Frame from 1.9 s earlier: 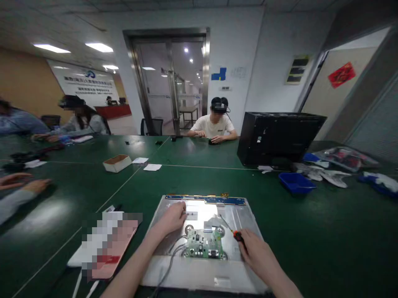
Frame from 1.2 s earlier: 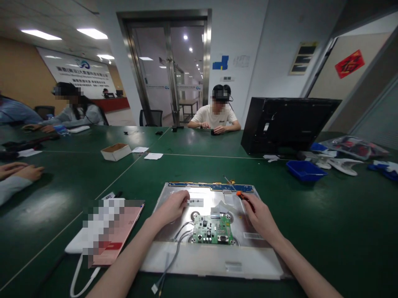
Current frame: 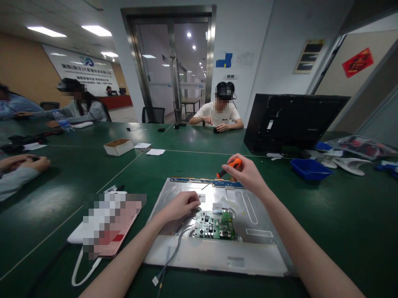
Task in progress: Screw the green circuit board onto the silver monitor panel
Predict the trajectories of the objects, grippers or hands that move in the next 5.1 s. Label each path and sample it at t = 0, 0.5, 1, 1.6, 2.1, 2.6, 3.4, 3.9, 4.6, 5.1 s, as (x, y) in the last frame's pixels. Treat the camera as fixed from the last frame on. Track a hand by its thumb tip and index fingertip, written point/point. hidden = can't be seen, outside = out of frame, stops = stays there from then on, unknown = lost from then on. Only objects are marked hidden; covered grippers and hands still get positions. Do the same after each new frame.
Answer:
orange and black screwdriver: (223, 173) (217, 180) (217, 181) (214, 185) (214, 185) (214, 185) (205, 178) (202, 185) stops
left hand: (200, 203)/(198, 206) (199, 208)/(199, 206) (197, 207)/(197, 207) (199, 206)/(200, 208) (197, 210)/(201, 211) stops
right hand: (223, 167)/(228, 166) (216, 180)/(219, 175) (214, 183)/(218, 178) (212, 186)/(216, 181) (212, 186)/(217, 181) (212, 186)/(216, 181) (205, 176)/(206, 167) (201, 185)/(201, 177) (202, 187)/(199, 179) (203, 189)/(198, 180)

